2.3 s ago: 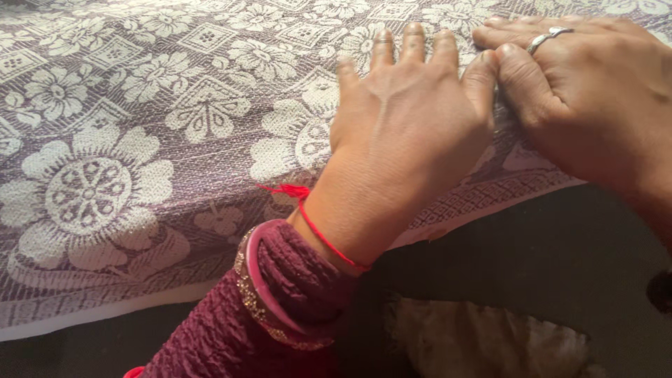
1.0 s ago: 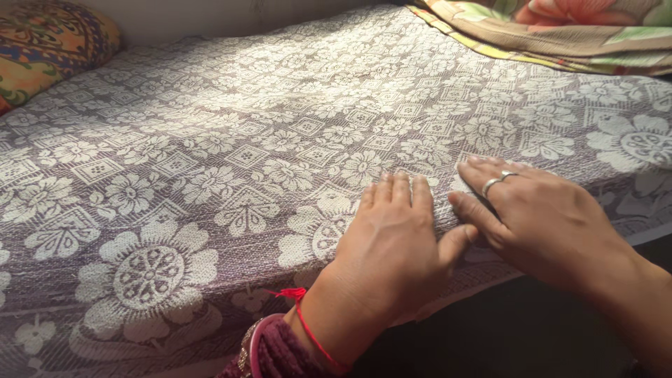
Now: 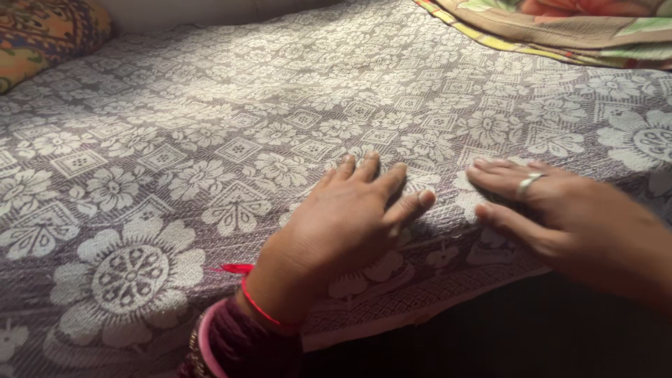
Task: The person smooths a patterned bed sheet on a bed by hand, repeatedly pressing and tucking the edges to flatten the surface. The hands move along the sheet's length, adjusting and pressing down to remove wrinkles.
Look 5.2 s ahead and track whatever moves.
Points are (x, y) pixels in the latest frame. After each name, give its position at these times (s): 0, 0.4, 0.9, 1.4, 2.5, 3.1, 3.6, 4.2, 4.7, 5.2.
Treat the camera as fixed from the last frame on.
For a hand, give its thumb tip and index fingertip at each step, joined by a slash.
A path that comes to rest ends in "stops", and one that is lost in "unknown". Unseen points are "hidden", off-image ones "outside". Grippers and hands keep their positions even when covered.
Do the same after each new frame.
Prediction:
purple and white floral bed sheet: (312, 148) (306, 148) (303, 156) (298, 152) (296, 153) (290, 154) (291, 151) (291, 157) (298, 150) (311, 145)
left hand: (412, 212)/(419, 172) (399, 174)/(365, 144) (412, 194)/(392, 172) (428, 204)/(406, 169) (402, 209)/(387, 198) (383, 180)/(367, 184) (365, 193)/(357, 169) (406, 234)/(385, 243) (357, 181)/(345, 178) (374, 182)/(364, 149)
right hand: (486, 210)/(478, 178) (520, 166)/(505, 156) (505, 181)/(488, 174) (447, 207)/(430, 181) (414, 216)/(402, 186) (400, 187)/(389, 155) (378, 203)/(372, 167) (407, 191)/(388, 166) (385, 193)/(383, 176) (394, 214)/(391, 182)

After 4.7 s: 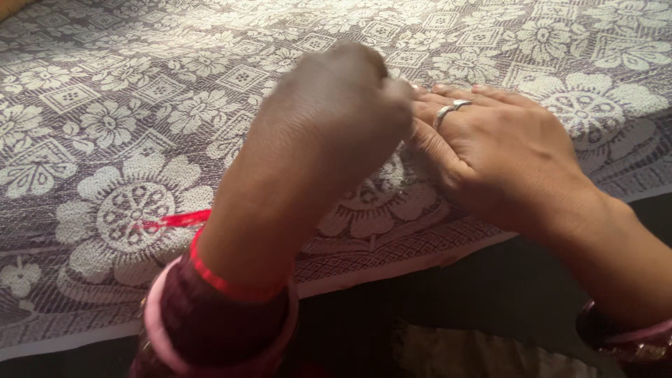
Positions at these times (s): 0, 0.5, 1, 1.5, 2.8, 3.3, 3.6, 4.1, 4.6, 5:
purple and white floral bed sheet: (315, 76) (329, 72) (322, 77) (325, 81) (327, 81) (322, 84) (325, 80) (320, 86) (332, 91) (330, 92)
left hand: (387, 107)/(370, 109) (404, 113)/(388, 79) (373, 133)/(347, 108) (350, 107)/(298, 84) (447, 104)/(395, 83) (473, 132)/(442, 143) (501, 92)/(442, 71) (530, 101)/(466, 77) (534, 125)/(487, 102) (563, 90)/(493, 65)
right hand: (421, 119)/(412, 107) (430, 146)/(423, 112) (476, 160)/(467, 137) (476, 133)/(478, 98) (476, 122)/(474, 115) (471, 130)/(468, 116) (533, 107)/(530, 93) (543, 106)/(526, 80) (545, 111)/(545, 99) (634, 71)/(618, 61)

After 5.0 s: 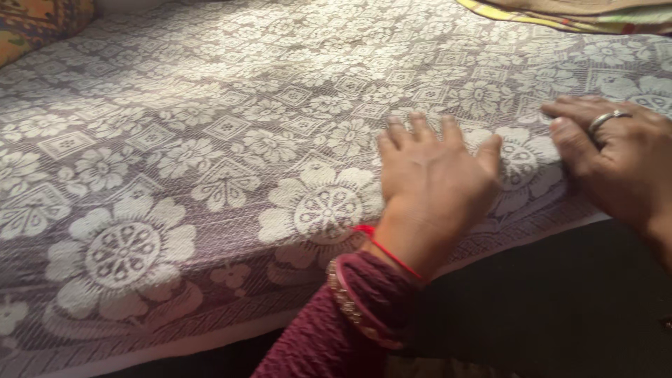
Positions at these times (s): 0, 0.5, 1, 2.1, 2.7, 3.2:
purple and white floral bed sheet: (299, 126) (307, 125) (317, 120) (391, 119) (417, 102) (408, 106)
left hand: (496, 136)/(443, 110) (577, 182)/(540, 118) (603, 159)/(576, 100) outside outside outside
right hand: (556, 122)/(547, 110) (600, 137)/(580, 117) (638, 116)/(622, 105) outside outside outside

